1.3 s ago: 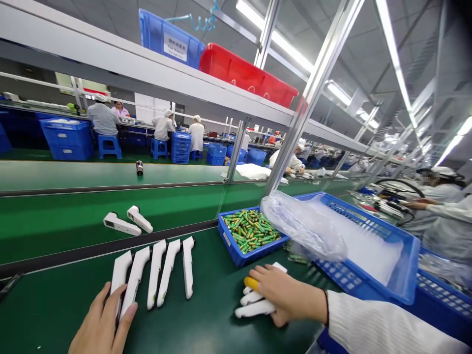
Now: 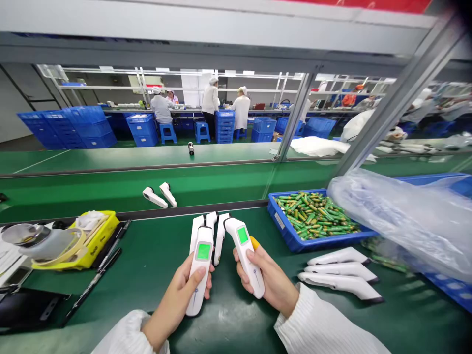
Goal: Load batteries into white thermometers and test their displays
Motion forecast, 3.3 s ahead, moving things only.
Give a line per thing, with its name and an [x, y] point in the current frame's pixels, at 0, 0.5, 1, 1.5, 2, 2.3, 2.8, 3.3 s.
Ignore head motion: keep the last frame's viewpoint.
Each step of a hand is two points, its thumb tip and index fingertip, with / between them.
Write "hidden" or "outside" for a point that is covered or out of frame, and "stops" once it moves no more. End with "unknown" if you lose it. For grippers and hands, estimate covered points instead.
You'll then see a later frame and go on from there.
white infrared thermometer: [200, 270] [196, 276] [209, 274] [209, 275] [212, 277] [211, 277] [203, 272] [202, 274]
white infrared thermometer: [246, 257] [248, 262] [237, 270] [235, 275] [236, 272] [235, 272] [223, 272] [222, 274]
left hand: [208, 263]/[213, 268] [201, 254]/[198, 238] [215, 275]/[198, 238] [213, 275]/[198, 240] [210, 277]/[199, 242] [211, 275]/[198, 243] [218, 278]/[187, 238] [217, 275]/[190, 240]
right hand: [247, 249]/[243, 250] [247, 251]/[243, 258] [231, 275]/[227, 267] [235, 275]/[226, 277] [233, 274]/[227, 270] [232, 274]/[226, 270] [222, 290]/[217, 295] [220, 296]/[215, 302]

